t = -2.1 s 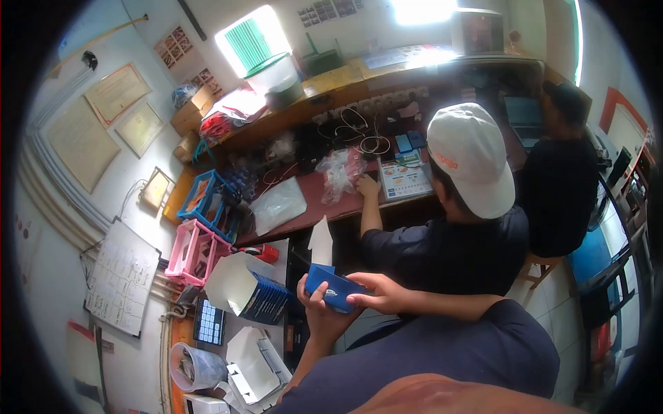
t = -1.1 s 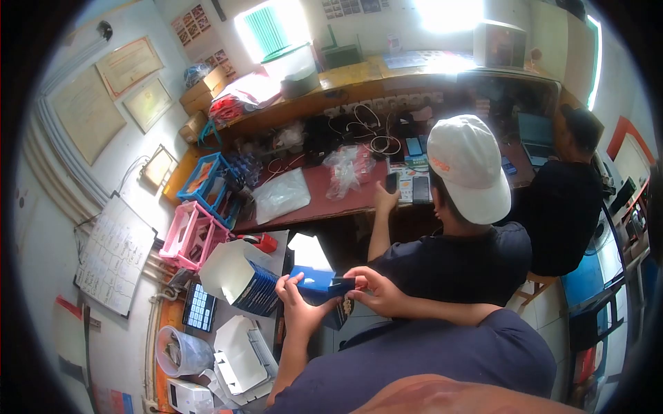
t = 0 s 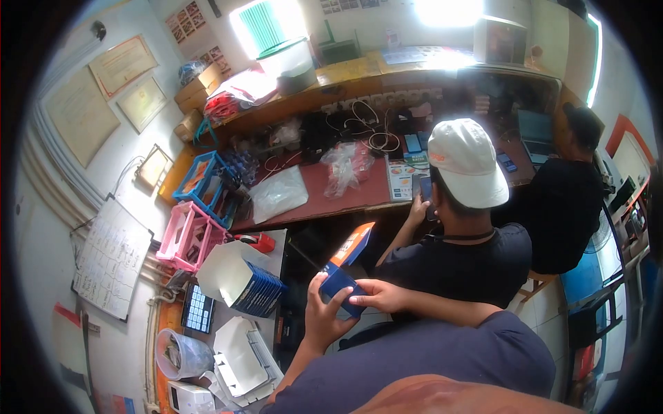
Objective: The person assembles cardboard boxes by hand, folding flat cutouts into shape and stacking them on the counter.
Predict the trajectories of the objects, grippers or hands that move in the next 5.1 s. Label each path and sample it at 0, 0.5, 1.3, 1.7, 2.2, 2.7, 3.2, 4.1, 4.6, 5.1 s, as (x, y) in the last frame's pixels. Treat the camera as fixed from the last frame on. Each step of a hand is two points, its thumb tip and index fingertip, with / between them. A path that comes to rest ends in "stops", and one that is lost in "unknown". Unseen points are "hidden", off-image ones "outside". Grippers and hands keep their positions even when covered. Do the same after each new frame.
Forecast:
blue and orange cardboard box: (344, 279) (326, 269) (362, 291) (353, 292) (348, 282) (354, 294) (355, 291) (341, 278) (275, 264) (230, 287)
left hand: (357, 313)/(350, 289) (342, 303)/(335, 288) (360, 336)/(368, 312) (357, 331)/(361, 306) (345, 332)/(360, 313) (356, 334)/(361, 308) (355, 329)/(358, 305) (341, 322)/(342, 301) (284, 314)/(290, 301) (240, 320)/(228, 301)
right hand: (350, 298)/(340, 294) (350, 291)/(362, 291) (365, 264)/(365, 270) (359, 281)/(363, 282) (359, 261)/(360, 269) (358, 289)/(365, 285) (358, 289)/(356, 284) (342, 280)/(341, 279) (278, 256)/(282, 257) (223, 294)/(229, 289)

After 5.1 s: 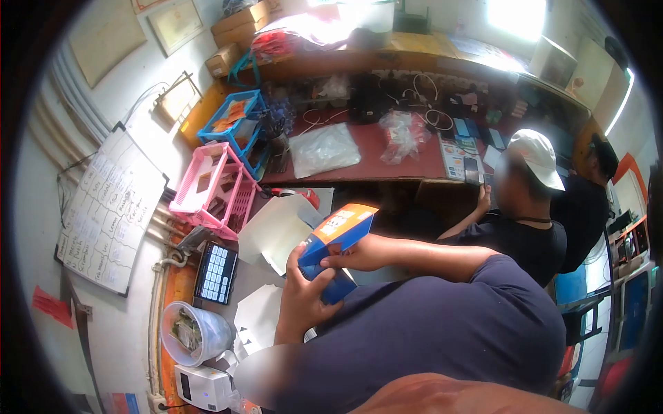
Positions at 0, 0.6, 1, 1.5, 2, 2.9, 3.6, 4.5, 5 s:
blue and orange cardboard box: (331, 254) (303, 263) (305, 245) (312, 242) (283, 240) (278, 243) (274, 247) (279, 245) (271, 248)
left hand: (340, 297)/(333, 272) (326, 300)/(311, 278) (327, 277)/(304, 253) (309, 268)/(278, 249) (300, 268)/(292, 279) (313, 284)/(304, 272) stops
right hand: (324, 264)/(325, 257) (303, 269)/(312, 263) (299, 251)/(295, 246) (308, 229)/(315, 227) (282, 245)/(275, 225) (291, 271)/(288, 266) (287, 277)/(281, 271) (296, 276)/(289, 271) (284, 276)/(277, 272)

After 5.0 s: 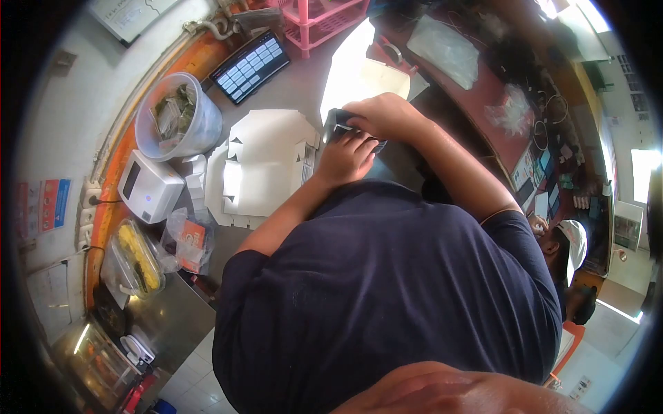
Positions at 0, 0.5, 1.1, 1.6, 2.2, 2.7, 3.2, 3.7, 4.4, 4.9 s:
blue and orange cardboard box: (367, 85) (364, 87) (366, 93) (367, 91) (367, 98) (367, 96) (369, 87) (380, 83) (375, 80) (367, 82)
stack of nested blue boxes: (377, 146) (377, 146) (377, 146) (377, 146) (377, 146) (373, 139) (376, 126) (395, 114) (395, 102) (380, 129)
left hand: (371, 156)/(377, 141) (370, 156)/(376, 147) (370, 153)/(372, 146) (368, 151)/(371, 143) (360, 145)/(359, 125) (362, 141)/(359, 120) (337, 106)/(333, 86) (332, 108)/(336, 89) (329, 105)/(314, 99) (294, 173)/(290, 177)
right hand: (354, 123)/(348, 113) (355, 122)/(349, 112) (353, 124)/(357, 114) (358, 127)/(368, 124) (363, 133)/(365, 127) (387, 76)/(387, 70) (383, 70)/(385, 73) (382, 71)/(379, 74) (399, 83)/(392, 89) (413, 82)/(417, 73)

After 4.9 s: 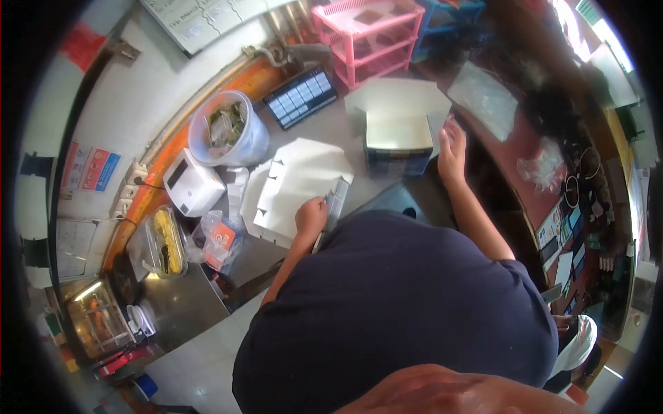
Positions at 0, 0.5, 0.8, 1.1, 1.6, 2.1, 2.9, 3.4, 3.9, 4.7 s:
blue and orange cardboard box: (300, 186) (304, 189) (281, 187) (272, 186) (277, 181) (269, 187) (277, 181) (282, 180) (290, 176) (302, 169)
left hand: (324, 202)/(320, 205) (281, 188)/(279, 199) (265, 176)/(259, 183) (259, 174)/(260, 183) (264, 184)/(264, 169) (277, 195)/(259, 168) (280, 180)/(273, 163) (285, 180)/(276, 163) (293, 178)/(282, 165) (300, 175)/(306, 158)
right hand: (441, 132)/(447, 122) (387, 148)/(390, 131) (321, 214)/(307, 181) (304, 237)/(283, 183) (317, 188)/(301, 152) (313, 212)/(299, 188) (319, 197)/(299, 176) (331, 204)/(316, 182) (326, 196)/(307, 174) (323, 204)/(314, 167)

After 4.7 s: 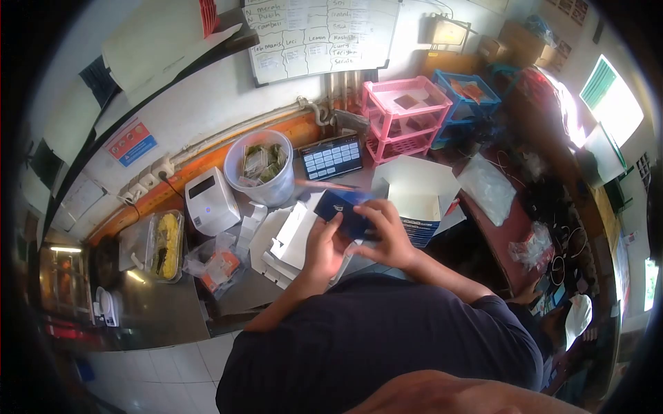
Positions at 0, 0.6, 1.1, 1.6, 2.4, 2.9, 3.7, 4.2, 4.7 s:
blue and orange cardboard box: (344, 210) (356, 216) (353, 200) (365, 200) (357, 184) (349, 188) (371, 223) (366, 223) (362, 223)
left hand: (338, 216)/(344, 204) (352, 239)/(352, 220) (349, 221)/(343, 198) (356, 220)/(366, 210) (299, 200)/(296, 191) (319, 222)/(291, 183) (368, 270)/(373, 224) (361, 272)/(378, 242) (360, 268)/(364, 234)
right hand: (354, 243)/(357, 210) (375, 196)/(377, 175) (389, 183)/(397, 169) (379, 200)/(382, 190) (398, 196)/(388, 196) (391, 209)/(379, 203) (402, 203)/(368, 179) (381, 185)/(378, 179) (362, 208)/(359, 203)

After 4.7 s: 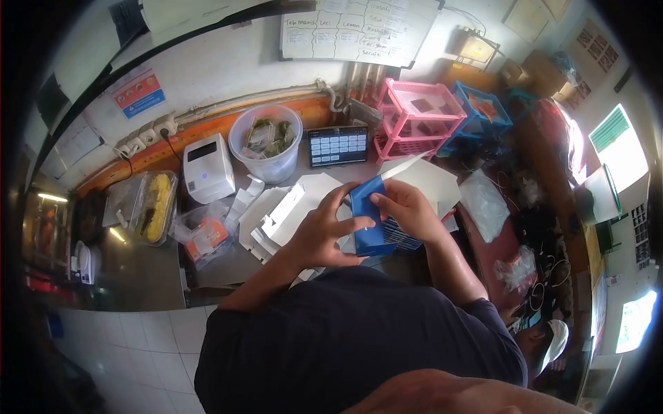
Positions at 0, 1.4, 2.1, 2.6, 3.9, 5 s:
blue and orange cardboard box: (371, 212) (367, 221) (369, 219) (366, 201) (375, 188) (416, 192)
left hand: (360, 258)/(373, 223) (357, 262)/(371, 234) (363, 265)/(371, 239) (366, 239)/(371, 216) (372, 221)/(375, 194) (394, 239)/(392, 234)
right hand: (373, 198)/(369, 193) (379, 202)/(382, 202) (379, 209)/(383, 213) (388, 207)/(383, 198) (391, 199)/(393, 181) (404, 203)/(412, 194)

